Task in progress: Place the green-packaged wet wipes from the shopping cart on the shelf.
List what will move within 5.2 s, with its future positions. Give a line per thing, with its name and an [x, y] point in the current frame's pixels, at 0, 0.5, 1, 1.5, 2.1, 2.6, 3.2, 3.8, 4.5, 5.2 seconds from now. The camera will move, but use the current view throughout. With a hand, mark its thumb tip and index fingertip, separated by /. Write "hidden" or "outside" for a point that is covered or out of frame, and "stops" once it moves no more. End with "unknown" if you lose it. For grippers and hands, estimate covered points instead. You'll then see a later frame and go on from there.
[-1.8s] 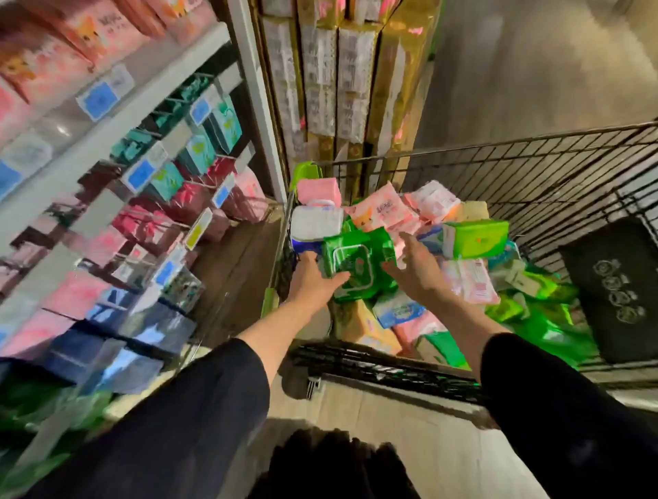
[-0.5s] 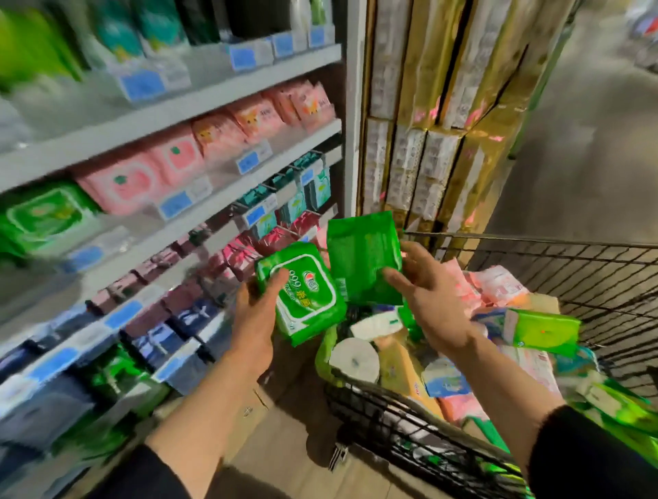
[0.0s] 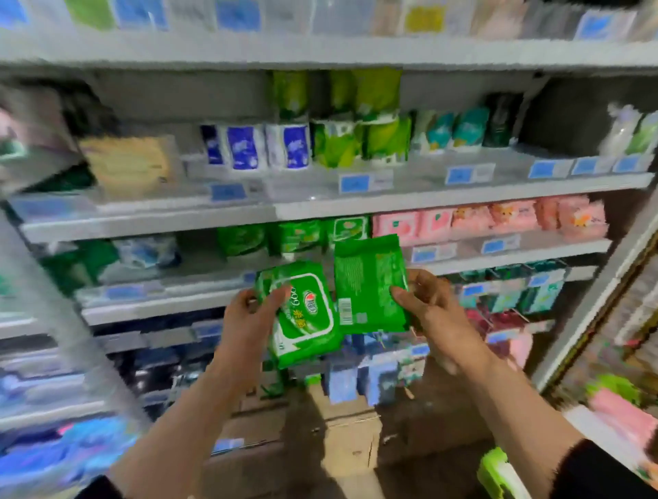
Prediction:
green wet wipes pack with white-outlined lid: [300, 312] [188, 323] [172, 304] [178, 294] [188, 296] [193, 297] [201, 295] [243, 289] [346, 245] [360, 233]
green wet wipes pack with barcode on back: [370, 284] [252, 301] [233, 266] [235, 246] [240, 253] [244, 251] stops
left hand: [291, 285]/[285, 295] [174, 302]/[172, 309] [163, 286]/[154, 292] [164, 275]/[161, 283] [174, 278]/[166, 286] [180, 279]/[172, 287] [192, 277]/[183, 282] [235, 274]/[224, 272] [334, 255]/[318, 241] [348, 240]/[338, 229]
right hand: [392, 293]/[394, 282] [264, 293]/[277, 286] [253, 266]/[259, 251] [244, 233]/[260, 239] [264, 264]/[260, 241] [263, 258]/[265, 238] [261, 261]/[272, 234] [250, 296]/[262, 283] [360, 253]/[366, 247] [375, 237]/[374, 222]

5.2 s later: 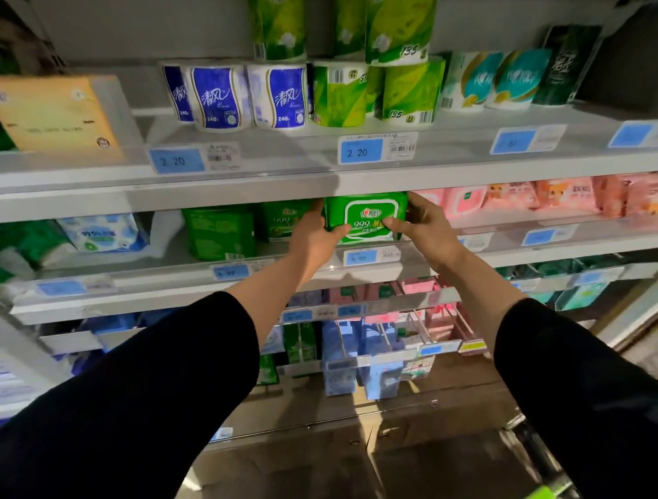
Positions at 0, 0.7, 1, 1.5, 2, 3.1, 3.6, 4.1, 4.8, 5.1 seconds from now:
green wet wipes pack with white-outlined lid: [366, 217] [366, 228] [361, 232] stops
blue and white wipes pack: hidden hidden hidden outside outside outside outside outside [193, 219] outside
lime green tissue pack: hidden hidden hidden outside outside outside outside outside [425, 185] outside
left hand: [349, 226]/[337, 210] [339, 246]/[331, 217] [430, 329]/[437, 311] outside outside outside outside outside [231, 240]/[188, 215] outside
right hand: [385, 223]/[386, 202] [400, 232]/[411, 209] [478, 319]/[495, 299] outside outside outside outside outside [459, 249]/[511, 196] [186, 72]/outside

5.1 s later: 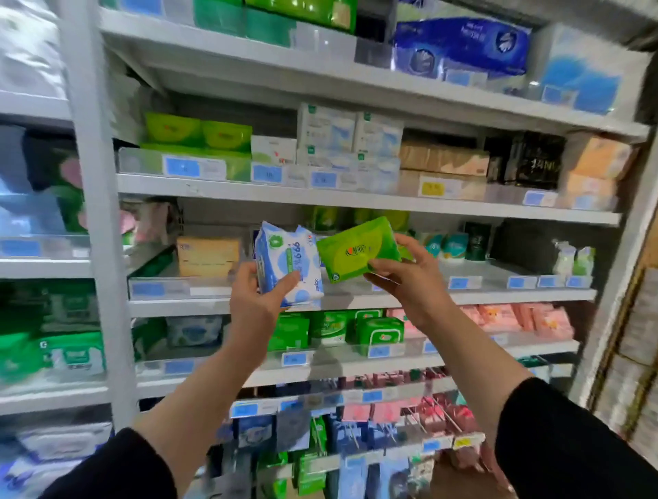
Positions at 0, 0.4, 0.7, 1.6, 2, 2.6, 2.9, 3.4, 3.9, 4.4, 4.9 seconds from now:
blue and white wipes pack: [289, 264] [276, 294] [292, 345] [275, 364] [288, 367] [326, 355] [323, 348] [374, 380] [409, 447] [473, 281] [491, 249]
lime green tissue pack: [358, 249] [356, 299] [345, 348] [320, 343] [329, 350] [365, 343] [369, 340] [424, 371] [473, 440] [532, 316] [554, 285]
left hand: [296, 278]/[278, 271] [281, 301]/[264, 299] [297, 352]/[278, 349] [279, 371]/[264, 371] [294, 374]/[278, 374] [333, 359]/[311, 339] [324, 349]/[310, 345] [373, 381]/[359, 368] [404, 455]/[393, 438] [473, 286]/[456, 278] [489, 253]/[480, 238]
right hand: [370, 267]/[381, 240] [361, 284]/[364, 288] [349, 336]/[353, 341] [331, 354]/[331, 331] [339, 362]/[339, 342] [376, 353]/[380, 340] [380, 349]/[385, 337] [434, 380]/[441, 371] [484, 456]/[493, 444] [543, 330]/[557, 321] [557, 296]/[572, 291]

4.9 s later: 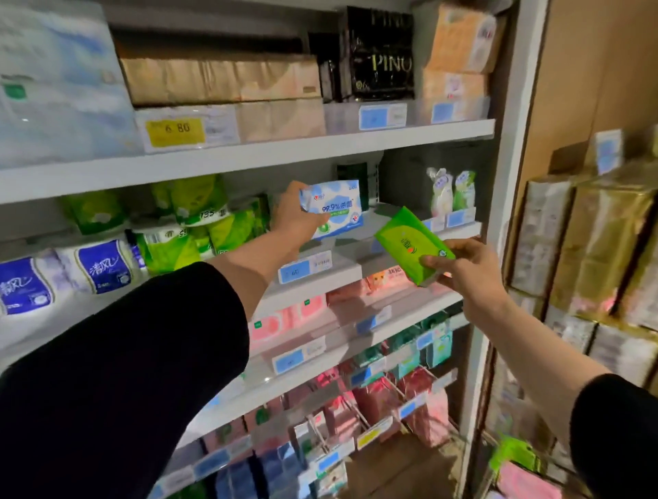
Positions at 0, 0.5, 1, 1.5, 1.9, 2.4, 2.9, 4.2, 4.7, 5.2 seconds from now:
blue and white wipes pack: [331, 209] [308, 244] [267, 252] [160, 284] [89, 303] [46, 330] [51, 326] stops
lime green tissue pack: [414, 246] [370, 253] [317, 249] [219, 267] [167, 284] [111, 315] [82, 443] outside outside [53, 455]
left hand: [327, 217]/[310, 196] [298, 255]/[288, 235] [260, 261]/[261, 238] [144, 302]/[147, 268] [62, 324]/[71, 286] outside/[5, 295] [36, 463]/[14, 444] outside outside outside/[20, 457]
right hand: [420, 261]/[437, 249] [381, 269]/[394, 256] [335, 265]/[344, 249] [243, 283]/[255, 260] [198, 299]/[211, 270] [145, 326]/[160, 293] [105, 407]/[117, 394] outside [4, 479]/[30, 459] [92, 445]/[114, 423]

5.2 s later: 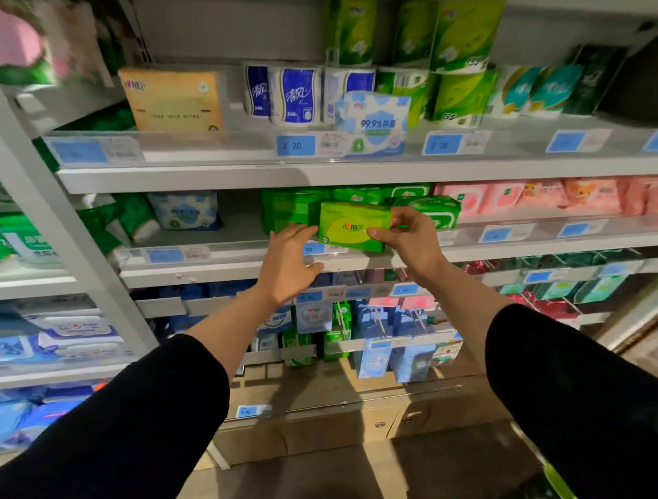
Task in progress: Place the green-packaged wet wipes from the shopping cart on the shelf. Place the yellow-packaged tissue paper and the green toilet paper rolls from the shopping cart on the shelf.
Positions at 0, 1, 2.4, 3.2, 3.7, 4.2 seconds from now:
lime green tissue pack: [355, 226] outside outside stops
left hand: [320, 261]/[314, 224] outside [490, 142]/[494, 119] outside/[621, 486] outside/[643, 487] outside
right hand: [369, 232]/[387, 222] outside [517, 148]/[520, 145] outside outside outside

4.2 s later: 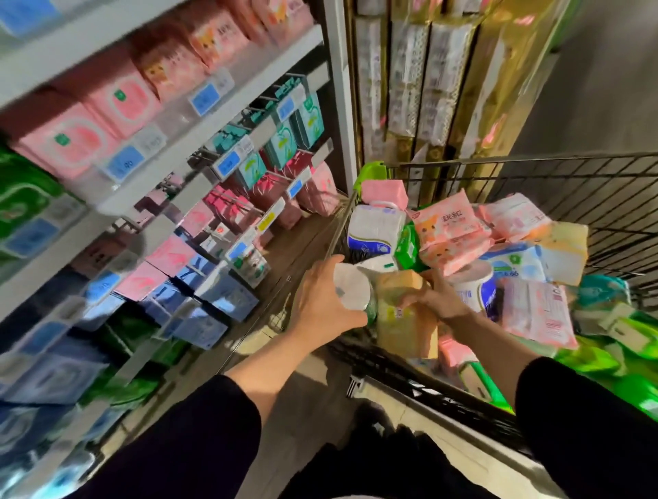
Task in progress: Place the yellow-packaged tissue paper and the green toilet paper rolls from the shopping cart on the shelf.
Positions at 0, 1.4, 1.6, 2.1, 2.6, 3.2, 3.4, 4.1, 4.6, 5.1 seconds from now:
yellow tissue pack: [405, 315] hidden hidden outside hidden hidden hidden hidden hidden hidden
dark green toilet paper roll: [354, 292] hidden hidden outside outside hidden hidden hidden hidden hidden

